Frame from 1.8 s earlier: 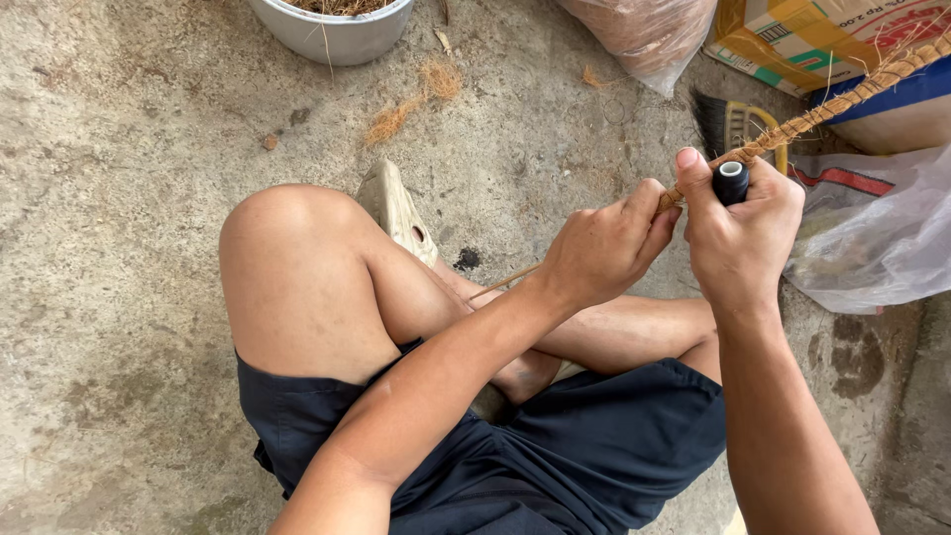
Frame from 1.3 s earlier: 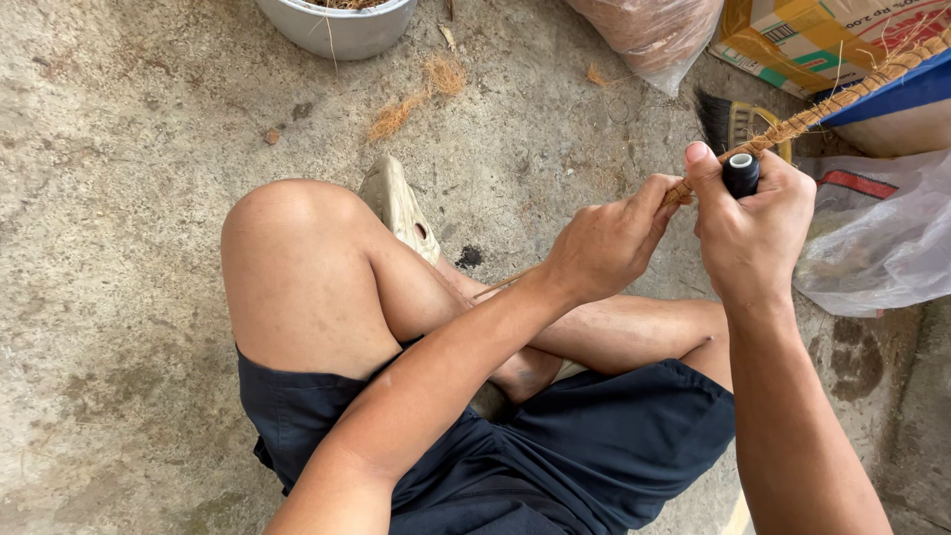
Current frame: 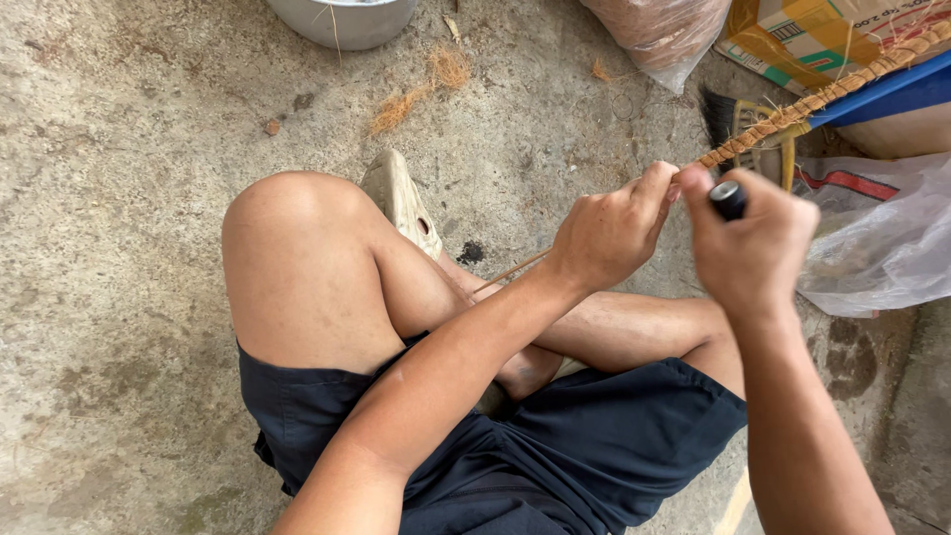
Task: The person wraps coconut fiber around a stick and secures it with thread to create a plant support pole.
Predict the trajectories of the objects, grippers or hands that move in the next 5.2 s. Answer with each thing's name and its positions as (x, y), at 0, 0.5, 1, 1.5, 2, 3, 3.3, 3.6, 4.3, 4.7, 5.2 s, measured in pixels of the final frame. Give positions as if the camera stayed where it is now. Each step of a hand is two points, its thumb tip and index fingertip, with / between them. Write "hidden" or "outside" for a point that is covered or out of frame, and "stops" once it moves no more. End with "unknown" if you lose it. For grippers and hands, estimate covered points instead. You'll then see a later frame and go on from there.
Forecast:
stick wrapped in coconut fiber: (758, 132) (799, 158) (852, 480) (806, 325) (791, 206) (833, 385) (796, 160) (793, 130) (843, 436) (821, 288) (761, 161)
spool of black thread: (727, 199) (690, 221) (728, 357) (755, 271) (754, 309) (755, 281) (765, 270) (759, 280) (751, 270) (776, 266) (724, 281)
left hand: (674, 193)/(665, 186) (666, 225)/(676, 190) (741, 452)/(722, 422) (720, 356)/(688, 343) (689, 260)/(676, 251) (733, 370)/(711, 347) (692, 222)/(679, 227) (684, 211)/(679, 207) (738, 399)/(712, 373) (723, 300)/(715, 285) (668, 228)/(653, 229)
right hand: (681, 167)/(719, 226) (667, 225)/(708, 244) (709, 394)/(745, 399) (733, 264)/(720, 285) (708, 281)/(716, 319) (713, 276)/(737, 299) (753, 250)/(733, 280) (707, 260)/(725, 301) (726, 309)/(780, 319) (746, 256)/(762, 295) (679, 262)/(712, 297)

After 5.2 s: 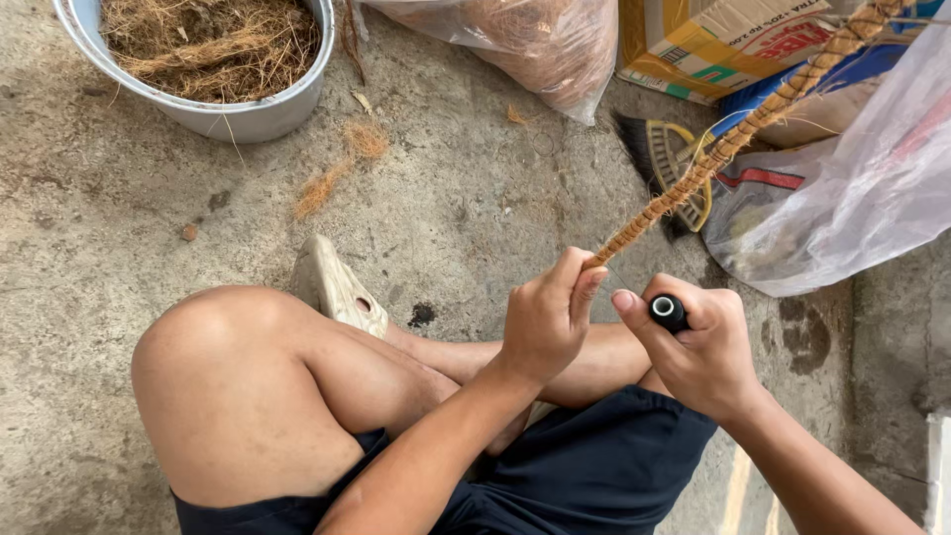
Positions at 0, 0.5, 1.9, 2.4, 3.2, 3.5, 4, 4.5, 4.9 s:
stick wrapped in coconut fiber: (676, 195) (753, 231) (644, 187) (690, 364) (691, 223) (668, 192) (676, 260) (706, 416) (692, 353)
spool of black thread: (667, 312) (596, 292) (623, 290) (603, 281) (631, 308) (641, 297) (622, 293) (603, 291) (621, 288)
left hand: (605, 270)/(592, 269) (634, 307)/(631, 301) (581, 247)/(570, 252) (632, 368)/(609, 351) (599, 284)/(589, 282) (577, 263)/(573, 263) (575, 274)/(567, 286) (628, 395)/(607, 375) (595, 347)/(585, 329)
right hand: (622, 299)/(660, 328) (578, 305)/(635, 305) (588, 281)/(594, 290) (579, 306)/(609, 295) (641, 280)/(630, 296) (651, 276)/(639, 286) (568, 298)/(584, 308) (578, 305)/(594, 310) (583, 275)/(599, 313)

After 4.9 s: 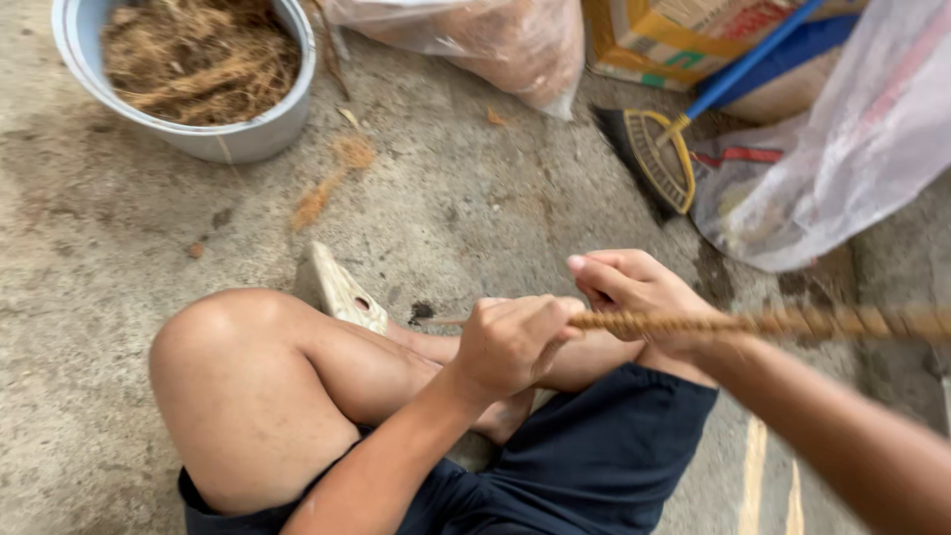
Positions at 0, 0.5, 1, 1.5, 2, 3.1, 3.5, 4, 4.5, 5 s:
stick wrapped in coconut fiber: (676, 322) (607, 157) (629, 156) (717, 258) (697, 421) (572, 167) (669, 256) (676, 380) (650, 245) (540, 152)
spool of black thread: (608, 268) (629, 262) (600, 288) (575, 282) (618, 308) (566, 299) (554, 293) (578, 265) (572, 264) (565, 264)
left hand: (584, 325)/(574, 309) (549, 245)/(545, 236) (553, 245)/(548, 246) (563, 305)/(562, 310) (621, 394)/(592, 378) (523, 238)/(521, 249) (557, 297)/(557, 290) (612, 380)/(594, 361) (561, 294)/(554, 287) (503, 232)/(506, 229)
right hand: (573, 259)/(592, 294) (619, 235)/(608, 255) (634, 257)/(600, 285) (540, 275)/(573, 289) (580, 329)/(621, 346) (580, 265)/(560, 299) (523, 289)/(547, 296) (543, 282)/(581, 289) (584, 249)/(594, 289) (584, 227)/(568, 250)

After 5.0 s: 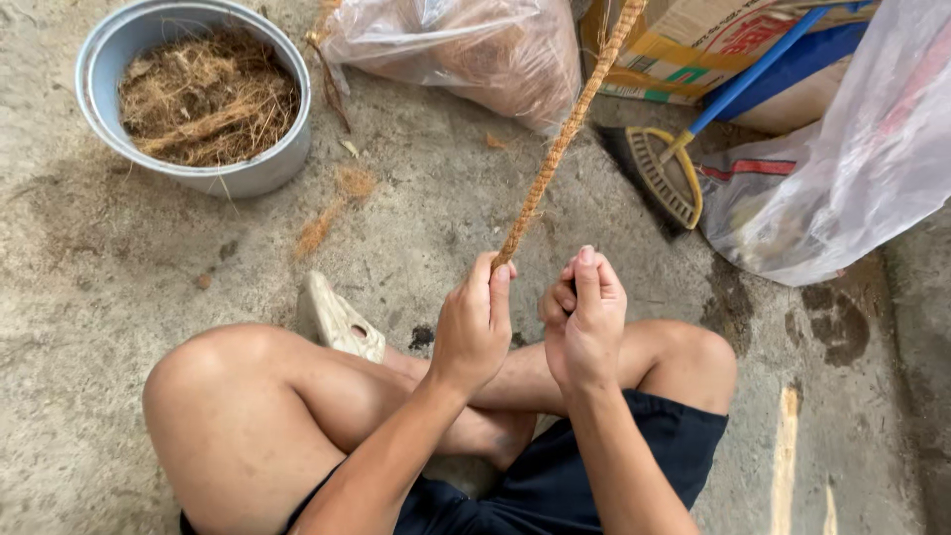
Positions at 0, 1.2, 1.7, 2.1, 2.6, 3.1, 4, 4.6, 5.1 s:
stick wrapped in coconut fiber: (541, 180) (672, 411) (606, 198) (561, 168) (588, 221) (676, 394) (614, 209) (629, 268) (682, 445)
spool of black thread: (572, 290) (574, 298) (576, 294) (577, 292) (525, 311) (574, 298) (555, 303) (543, 306) (588, 328)
left hand: (506, 262)/(511, 257) (607, 401)/(584, 386) (524, 281)/(521, 273) (510, 267)/(508, 271) (523, 285)/(518, 277) (601, 377)/(586, 370) (532, 279)/(525, 270) (526, 287)/(532, 284) (604, 422)/(593, 403)
right hand: (590, 252)/(574, 275) (540, 317)/(586, 322) (586, 241)/(583, 274) (560, 269)/(554, 289) (499, 299)/(519, 308) (542, 320)/(574, 320) (572, 282)/(568, 307) (519, 299)/(536, 298) (551, 365)/(602, 360)

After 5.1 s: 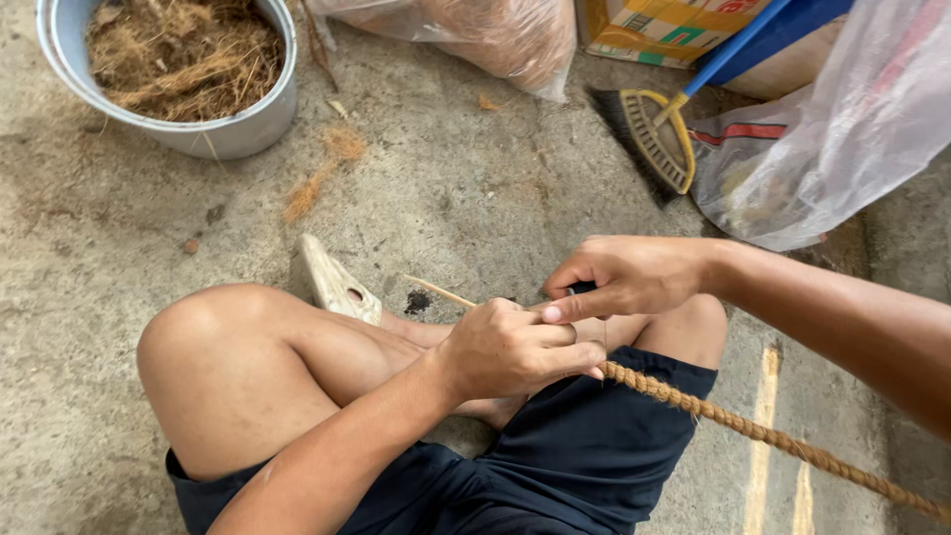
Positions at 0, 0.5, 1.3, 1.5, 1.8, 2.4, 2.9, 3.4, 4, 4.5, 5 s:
stick wrapped in coconut fiber: (672, 395) (640, 375) (554, 155) (573, 175) (687, 246) (607, 323) (612, 256) (568, 180) (565, 184) (563, 181) (569, 220)
spool of black thread: (581, 288) (557, 275) (525, 258) (512, 262) (527, 275) (561, 306) (594, 336) (550, 310) (571, 254) (546, 275) (562, 270)
left hand: (598, 378)/(586, 361) (551, 325)/(542, 327) (487, 235)/(489, 231) (494, 242)/(495, 239) (534, 279)/(538, 268) (533, 312)/(538, 302) (522, 286)/(517, 272) (505, 256)/(501, 248) (517, 253)/(508, 243) (503, 239)/(501, 232) (510, 259)/(504, 245)
right hand: (546, 325)/(595, 320) (528, 286)/(547, 320) (505, 228)/(502, 256) (492, 242)/(515, 261) (475, 216)/(517, 231) (497, 287)/(520, 299) (566, 331)/(565, 330) (511, 285)/(528, 303) (525, 241)/(540, 250) (516, 261)/(507, 263) (527, 258)/(520, 259)

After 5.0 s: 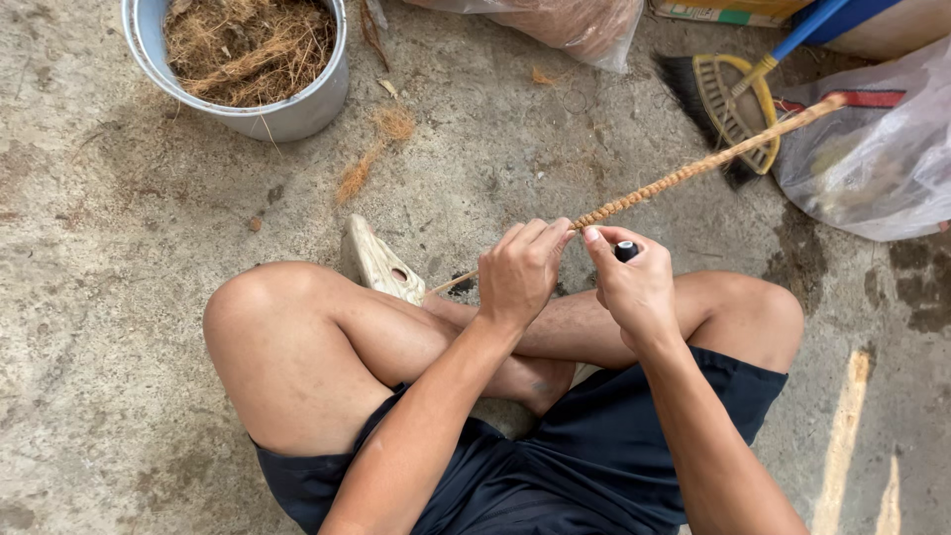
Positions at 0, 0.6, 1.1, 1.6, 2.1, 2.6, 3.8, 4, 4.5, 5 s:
stick wrapped in coconut fiber: (639, 196) (642, 199) (632, 199) (622, 200) (614, 202) (615, 205) (619, 189) (621, 190) (612, 194) (611, 194)
spool of black thread: (627, 251) (615, 247) (601, 249) (598, 245) (593, 245) (591, 249) stops
left hand: (569, 237)/(564, 222) (559, 256)/(563, 240) (557, 255)/(552, 247) (554, 252)/(540, 249) (546, 261)/(551, 234) (559, 275)/(544, 241) (543, 257)/(542, 233) (549, 253)/(557, 246) (551, 264)/(530, 277) (526, 260)/(527, 257)
right hand: (588, 238)/(581, 237) (584, 233)/(584, 250) (575, 232)/(576, 249) (573, 229)/(574, 246) (568, 231)/(569, 250) stops

